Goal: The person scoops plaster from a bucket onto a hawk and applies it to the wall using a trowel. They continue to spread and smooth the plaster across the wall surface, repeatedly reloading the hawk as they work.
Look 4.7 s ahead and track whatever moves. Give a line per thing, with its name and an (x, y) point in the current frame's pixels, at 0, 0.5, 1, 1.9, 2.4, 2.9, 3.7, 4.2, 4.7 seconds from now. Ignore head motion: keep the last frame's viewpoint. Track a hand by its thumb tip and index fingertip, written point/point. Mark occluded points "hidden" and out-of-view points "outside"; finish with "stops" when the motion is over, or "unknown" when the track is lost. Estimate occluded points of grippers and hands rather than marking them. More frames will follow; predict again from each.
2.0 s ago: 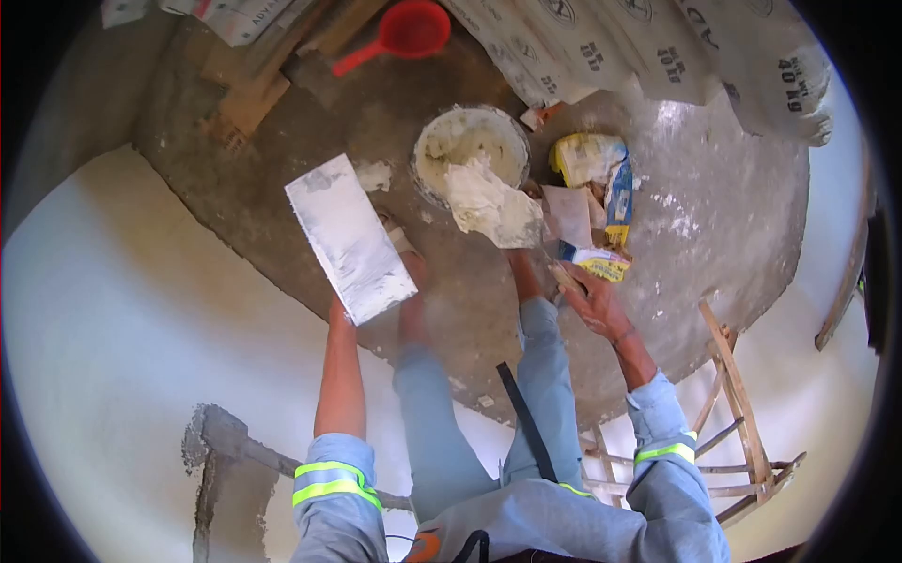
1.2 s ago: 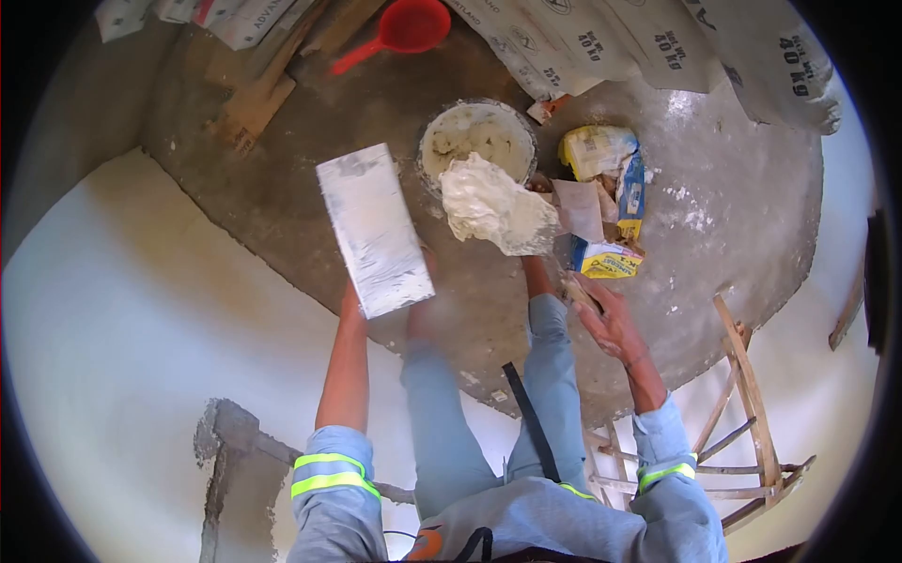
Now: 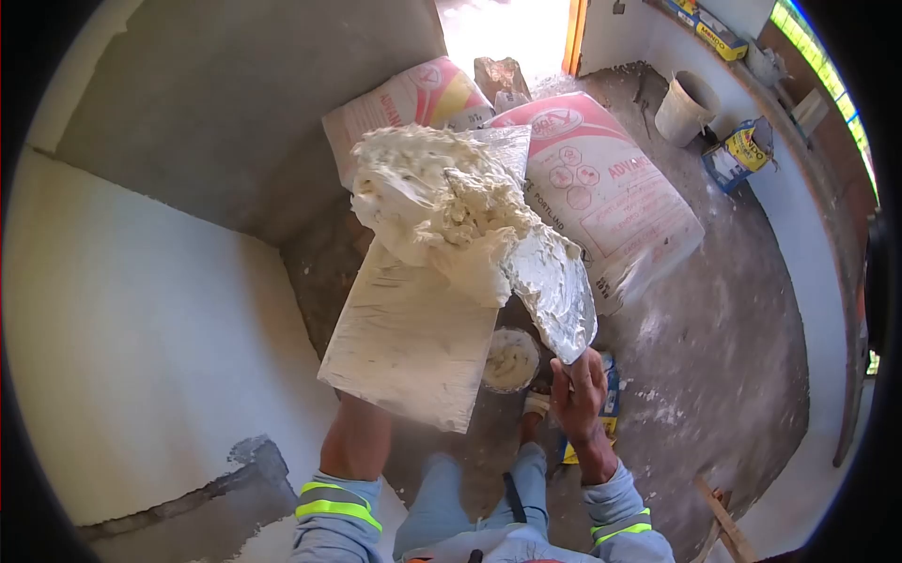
rectangular finishing trowel with orange handle: hidden hidden hidden hidden hidden hidden hidden (260, 228) (294, 231)
small pointed trowel with wooden handle: (550, 293) (569, 331) (539, 336) (665, 254) (606, 309) (515, 372) hidden hidden hidden
right hand: (561, 361)/(569, 341) (570, 401)/(583, 378) (548, 404)/(562, 377) (708, 384)/(715, 341) (686, 393)/(681, 344) (534, 398)/(538, 405) (262, 341)/(265, 317) (258, 233)/(268, 221) (292, 225)/(300, 220)

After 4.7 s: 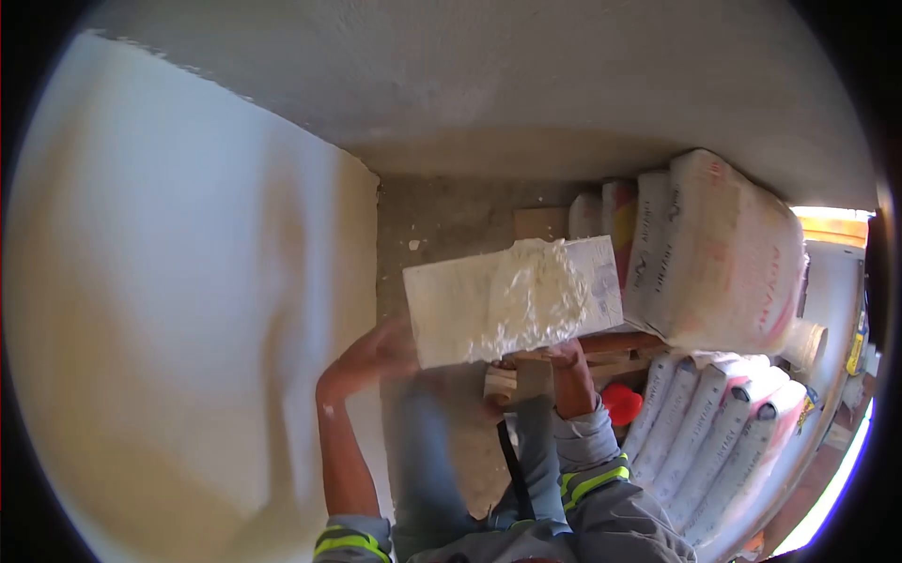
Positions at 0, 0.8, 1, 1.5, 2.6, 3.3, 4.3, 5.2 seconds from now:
rectangular finishing trowel with orange handle: (513, 300) (471, 179) (473, 156) (304, 61) (476, 170) hidden (773, 483) (471, 190)
left hand: (409, 368)/(404, 335) (406, 312)/(403, 283) (421, 299)/(415, 271) (438, 291)/(432, 264) (425, 279)/(418, 254) (417, 282)/(417, 282) outside/(330, 561) (412, 286)/(407, 270)
right hand: (524, 298)/(527, 271) (465, 182)/(465, 180) (466, 160)/(463, 167) (470, 69)/(463, 62) (466, 173)/(463, 171) unknown

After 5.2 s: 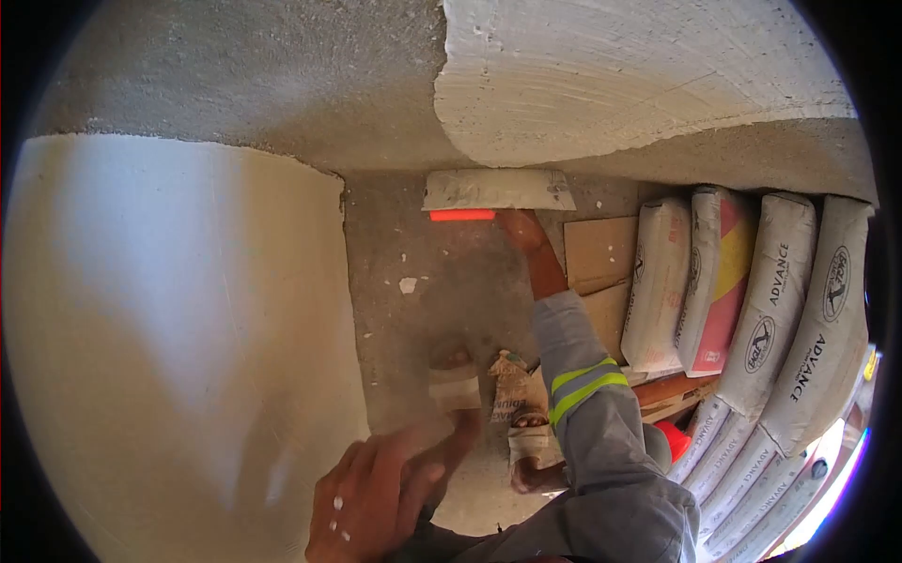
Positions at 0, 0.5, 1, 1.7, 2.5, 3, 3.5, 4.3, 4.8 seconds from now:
rectangular finishing trowel with orange handle: (499, 193) (603, 55) (645, 284) (713, 379) (708, 382) (707, 377) (706, 377) (523, 227) (583, 132)
left hand: (435, 472)/(419, 432) (423, 524)/(394, 496) (435, 533)/(424, 511) (501, 225)/(512, 178) (498, 215)/(512, 173) (475, 242)/(475, 218) (466, 239)/(475, 204) (400, 318)/(396, 318) (353, 414)/(372, 416)
right hand: (490, 207)/(486, 197) (605, 102)/(539, 117) (660, 307)/(680, 272) (713, 398)/(724, 379) (707, 403)/(715, 381) (706, 396)/(715, 374) (706, 393)/(712, 375) (521, 250)/(519, 229) (574, 140)/(544, 130)

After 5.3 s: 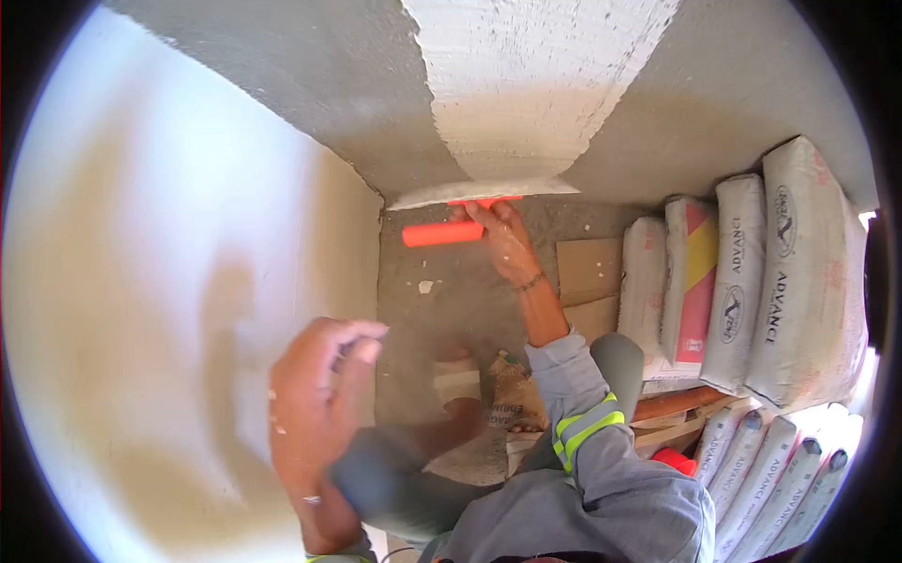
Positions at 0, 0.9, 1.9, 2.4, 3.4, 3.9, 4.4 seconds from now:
rectangular finishing trowel with orange handle: (482, 198) (512, 157) (500, 171) (492, 192) hidden hidden hidden
left hand: (368, 352)/(368, 331) (438, 355)/(438, 312) (406, 376)/(400, 321) (432, 375)/(424, 324) outside unknown
right hand: (479, 198)/(470, 197) (503, 159)/(494, 157) (489, 177)/(486, 176) (481, 194)/(479, 191) unknown

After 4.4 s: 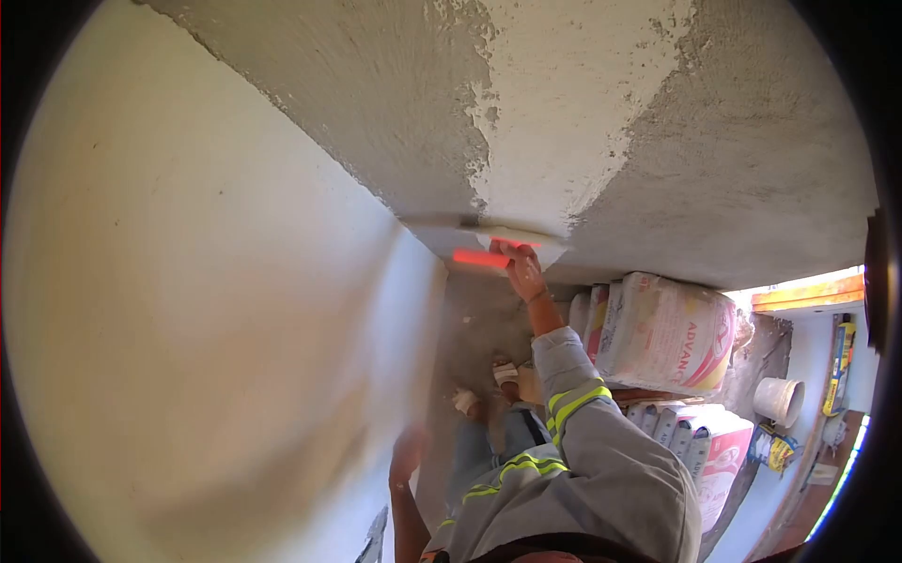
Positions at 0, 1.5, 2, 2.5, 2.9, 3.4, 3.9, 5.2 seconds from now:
rectangular finishing trowel with orange handle: (505, 239) (583, 58) outside (762, 27) hidden (625, 184) (723, 195) (554, 164)
left hand: (423, 433)/(422, 425) (442, 394)/(450, 381) (419, 384)/(425, 372) (451, 371)/(458, 359) (410, 383)/(418, 372) (456, 368)/(463, 354) (464, 369)/(473, 356) (442, 395)/(448, 391)
right hand: (507, 252)/(498, 247) (615, 75)/(617, 69) outside (780, 75)/(783, 54) unknown

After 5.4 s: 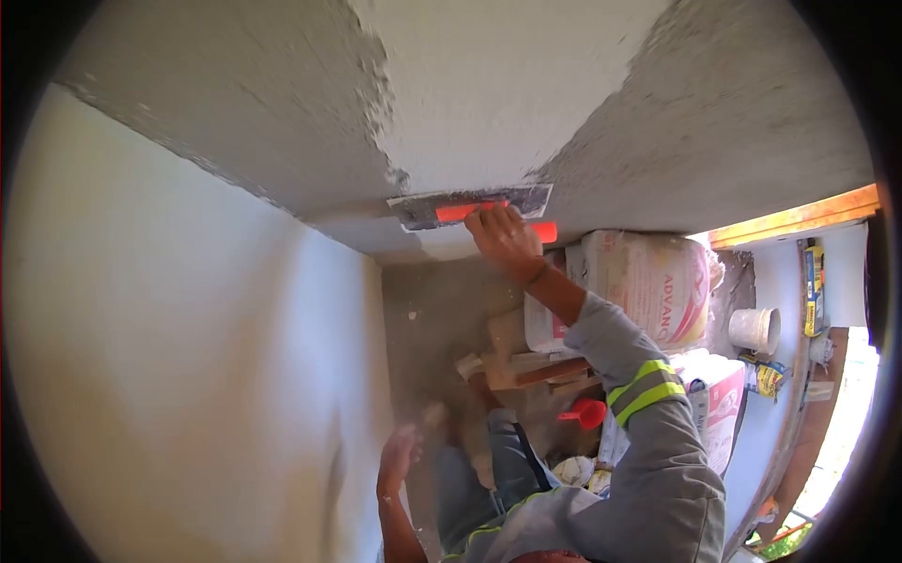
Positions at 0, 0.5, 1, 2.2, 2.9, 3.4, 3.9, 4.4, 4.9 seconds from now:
rectangular finishing trowel with orange handle: (471, 210) (473, 318) (453, 268) hidden (672, 488) (677, 540) (673, 520) hidden hidden
left hand: (410, 433)/(414, 426) (441, 402)/(442, 399) (409, 406)/(410, 409) (415, 438)/(423, 422) (551, 514)/(548, 511) outside outside/(494, 560) unknown
right hand: (485, 223)/(482, 219) (467, 327)/(467, 318) (450, 271)/(448, 268) unknown

